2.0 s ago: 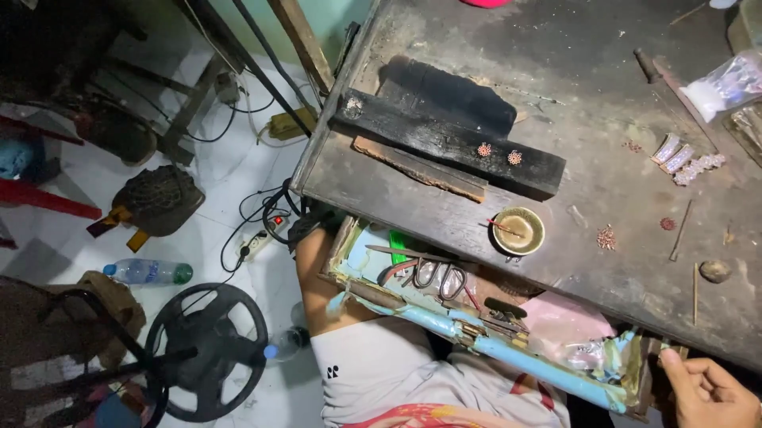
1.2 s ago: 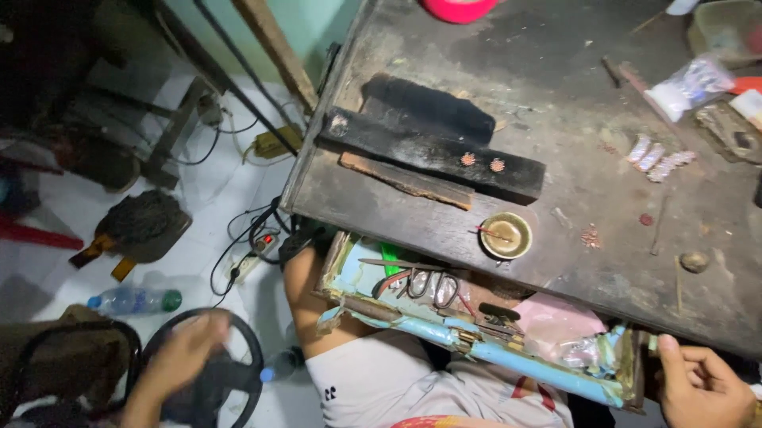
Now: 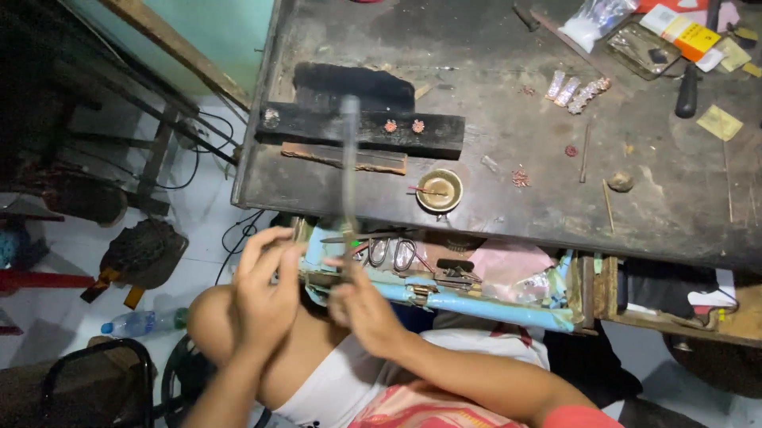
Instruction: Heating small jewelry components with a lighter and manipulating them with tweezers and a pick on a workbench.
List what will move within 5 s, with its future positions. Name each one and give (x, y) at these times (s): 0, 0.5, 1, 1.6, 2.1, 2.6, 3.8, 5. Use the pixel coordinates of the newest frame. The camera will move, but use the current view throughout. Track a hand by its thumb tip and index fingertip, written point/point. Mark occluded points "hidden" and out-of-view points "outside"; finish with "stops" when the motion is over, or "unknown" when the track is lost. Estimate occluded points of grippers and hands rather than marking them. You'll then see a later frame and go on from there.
metal gas torch: (349, 214) (429, 237) (436, 260) (431, 229) (425, 239) (428, 232) (366, 213) (351, 205)
green lighter: (356, 248) (347, 233) (328, 245) (386, 203) (410, 190) (400, 195) hidden (365, 255)
left hand: (299, 255)/(306, 245) (347, 259)/(350, 245) (325, 256)/(331, 243) (389, 177)/(391, 178) (399, 167)/(413, 192) (388, 171)/(408, 191) (362, 261)/(355, 242) (352, 259)/(343, 241)
right hand: (344, 292)/(328, 262) (423, 307)/(408, 283) (419, 313)/(417, 283) (421, 301)/(452, 247) (413, 311)/(436, 256) (412, 297)/(436, 245) (371, 316)/(379, 240) (562, 210)/(560, 202)

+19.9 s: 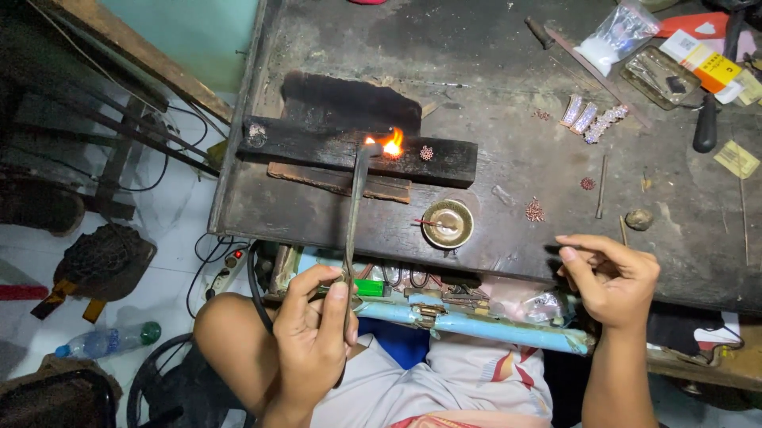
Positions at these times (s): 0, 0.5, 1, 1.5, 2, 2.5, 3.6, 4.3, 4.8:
metal gas torch: (352, 224) (357, 224) (354, 222) (356, 221) (353, 221) (361, 223) (362, 222) (387, 228) (386, 230)
left hand: (344, 295)/(340, 274) (349, 293)/(344, 272) (346, 294)/(338, 271) (346, 290)/(342, 269) (348, 291)/(341, 271) (351, 289)/(349, 270) (355, 289)/(348, 269) (376, 299)/(368, 276) (375, 298)/(369, 276)

